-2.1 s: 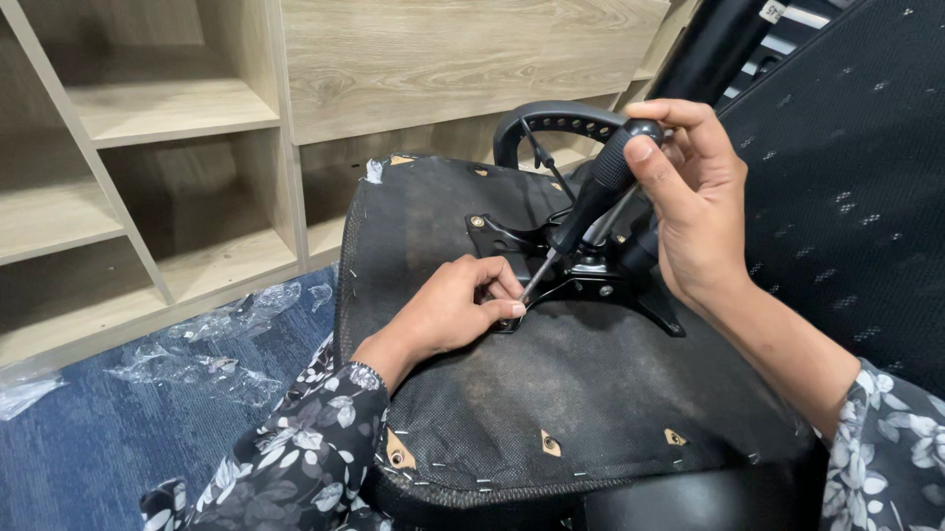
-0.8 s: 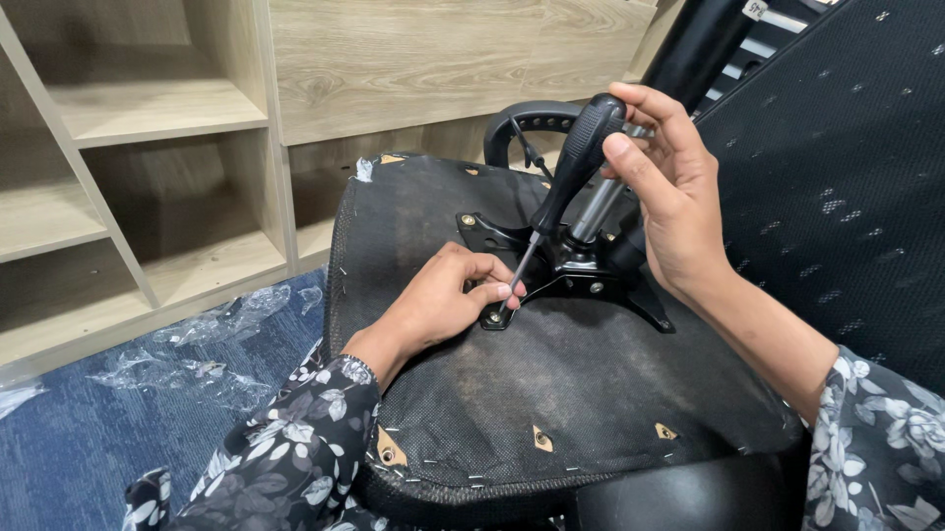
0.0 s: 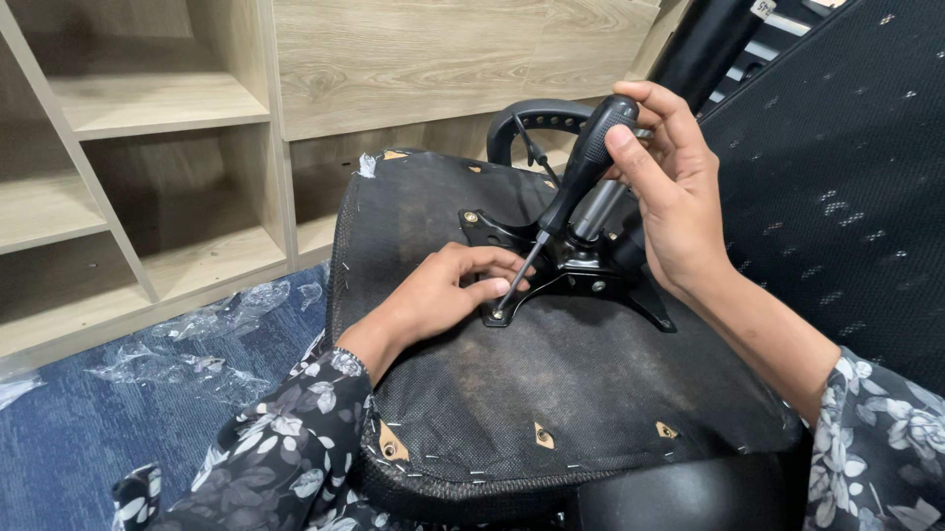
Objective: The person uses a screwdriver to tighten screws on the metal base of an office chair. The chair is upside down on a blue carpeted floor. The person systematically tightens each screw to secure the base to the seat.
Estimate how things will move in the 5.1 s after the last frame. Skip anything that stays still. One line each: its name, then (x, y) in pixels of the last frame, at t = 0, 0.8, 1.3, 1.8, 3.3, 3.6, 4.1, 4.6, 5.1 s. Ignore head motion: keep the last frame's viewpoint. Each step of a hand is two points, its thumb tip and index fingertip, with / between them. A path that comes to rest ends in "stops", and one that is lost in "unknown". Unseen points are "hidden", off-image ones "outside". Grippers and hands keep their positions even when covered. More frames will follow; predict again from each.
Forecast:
left hand: (509, 290)/(525, 279) (513, 297)/(511, 292) (516, 299)/(503, 290) (513, 290)/(534, 278) (524, 307)/(503, 304) (526, 308)/(502, 304) (527, 309)/(504, 298) (523, 293)/(544, 285) (519, 284)/(532, 292)
right hand: (613, 135)/(615, 90) (613, 136)/(610, 97) (615, 129)/(624, 111) (635, 132)/(621, 98) (610, 136)/(623, 103) (627, 126)/(645, 106) (626, 141)/(655, 115) (623, 132)/(623, 83) (645, 131)/(631, 98)

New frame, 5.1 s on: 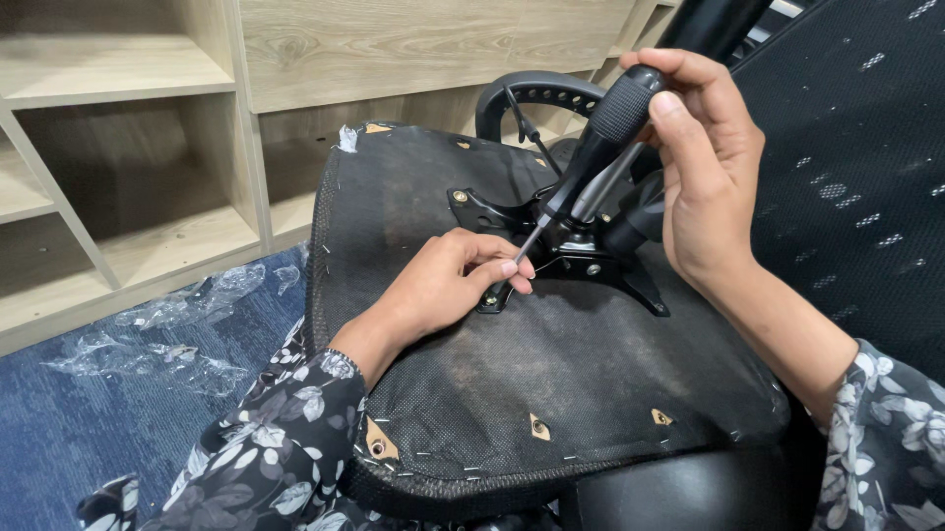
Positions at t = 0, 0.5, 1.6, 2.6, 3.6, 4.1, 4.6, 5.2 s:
left hand: (516, 265)/(529, 274) (516, 269)/(523, 274) (521, 281)/(501, 282) (524, 285)/(497, 274) (518, 267)/(510, 262) (521, 276)/(504, 266) (513, 261)/(524, 262) (518, 273)/(501, 269)
right hand: (662, 103)/(648, 65) (629, 121)/(640, 70) (612, 134)/(636, 68) (638, 117)/(636, 77) (641, 112)/(643, 58) (611, 137)/(638, 60) (602, 150)/(638, 59) (605, 138)/(638, 56)

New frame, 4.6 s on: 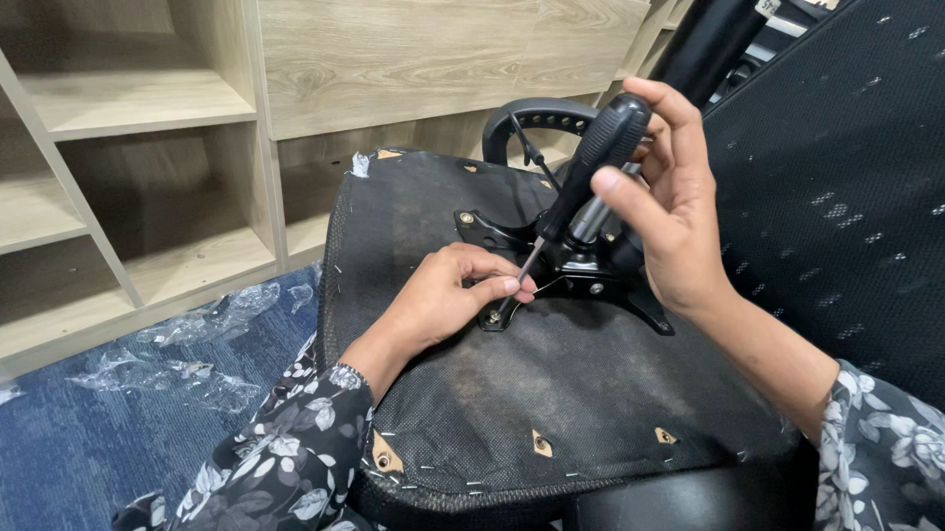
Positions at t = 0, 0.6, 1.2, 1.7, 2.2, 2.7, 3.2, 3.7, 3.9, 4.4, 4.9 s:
black-handled screwdriver: (570, 199) (577, 203) (579, 201) (587, 219) (564, 194) (630, 186) (613, 179) (586, 195) stops
left hand: (518, 284)/(529, 284) (523, 295)/(506, 291) (521, 287)/(538, 278) (525, 307)/(512, 300) (525, 303)/(510, 291) (496, 306)/(525, 287) (494, 315)/(514, 288) (501, 314)/(509, 279) (501, 314)/(509, 279) (491, 296)/(508, 281) (505, 291)/(511, 283)
right hand: (598, 181)/(629, 99) (601, 169)/(629, 95) (628, 152)/(651, 82) (620, 160)/(640, 110) (554, 205)/(541, 162) (617, 156)/(603, 153) (624, 147)/(612, 137) (584, 181)/(601, 149) (575, 190)/(594, 154) (571, 193)/(591, 159) (573, 193)/(593, 121)

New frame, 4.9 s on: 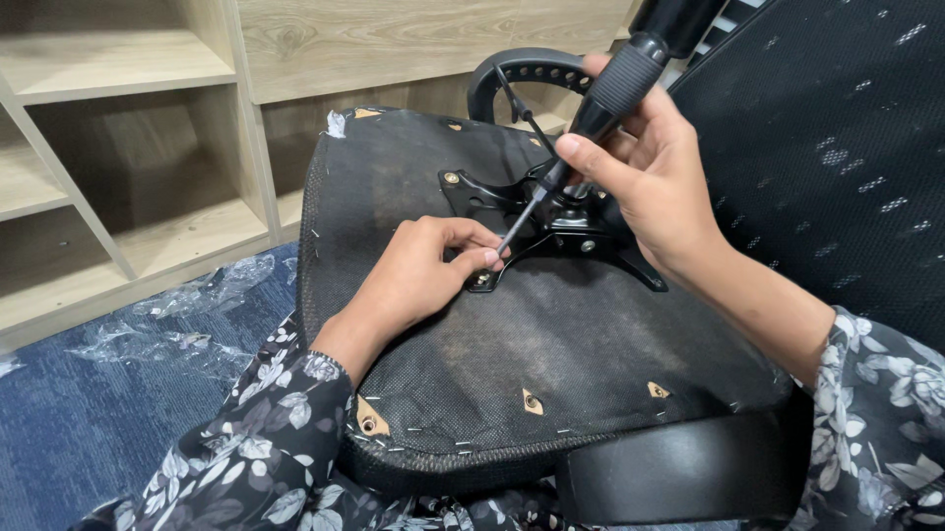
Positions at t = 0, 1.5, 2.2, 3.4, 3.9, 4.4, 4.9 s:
left hand: (494, 257)/(500, 248) (490, 267)/(491, 256) (498, 271)/(487, 267) (496, 273)/(495, 259) (492, 264)/(482, 256) stops
right hand: (563, 144)/(585, 61) (634, 82)/(644, 26) (646, 81)/(644, 39) (637, 87)/(649, 28) (645, 87)/(649, 23) (638, 86)/(638, 19) (624, 93)/(648, 14)

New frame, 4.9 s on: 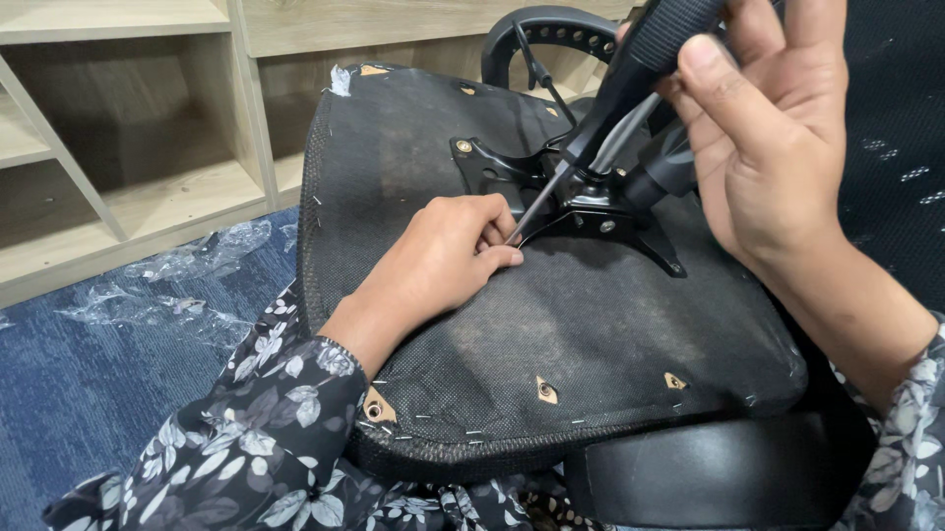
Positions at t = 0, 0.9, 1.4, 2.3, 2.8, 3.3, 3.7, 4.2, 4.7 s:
left hand: (519, 255)/(505, 243) (519, 241)/(531, 231) (525, 257)/(506, 247) (522, 238)/(533, 223) (517, 248)/(505, 237) (520, 247)/(516, 221) (516, 239)/(522, 226) (521, 256)/(522, 231) (518, 256)/(531, 225)
right hand: (698, 61)/outside (722, 41)/outside (697, 55)/outside (708, 45)/outside (724, 38)/(708, 1) (688, 61)/outside (710, 65)/outside (671, 60)/outside (695, 52)/(713, 26)

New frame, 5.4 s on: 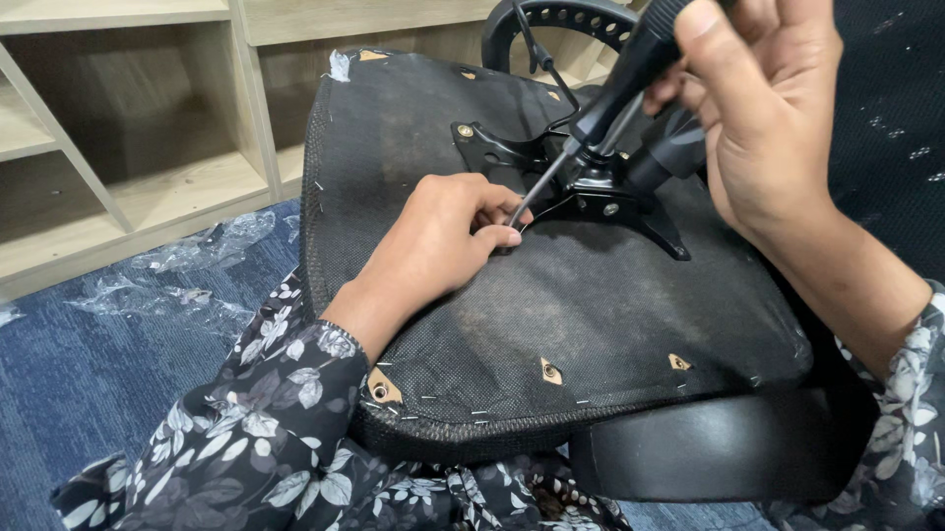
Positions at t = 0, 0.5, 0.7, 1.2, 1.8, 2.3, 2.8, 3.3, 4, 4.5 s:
black-handled screwdriver: (602, 112) (600, 110) (587, 108) (599, 110) (694, 343) (547, 384) (549, 357) (604, 79) (609, 87) (606, 93)
left hand: (516, 238)/(526, 214) (524, 243)/(526, 219) (517, 238)/(527, 216) (517, 235)/(522, 215) (503, 234)/(523, 232) (501, 237)/(524, 235) (503, 233)/(520, 215) (514, 238)/(520, 202) (517, 243)/(509, 214) (519, 242)/(508, 214)
right hand: (704, 20)/(707, 4) (702, 31)/(707, 1) (720, 21)/(708, 6) (683, 29)/outside (611, 156)/(591, 27) (575, 369)/(515, 359) (562, 352)/(514, 337) (607, 95)/(590, 63) (588, 106)/(590, 79) (582, 115)/(589, 88)

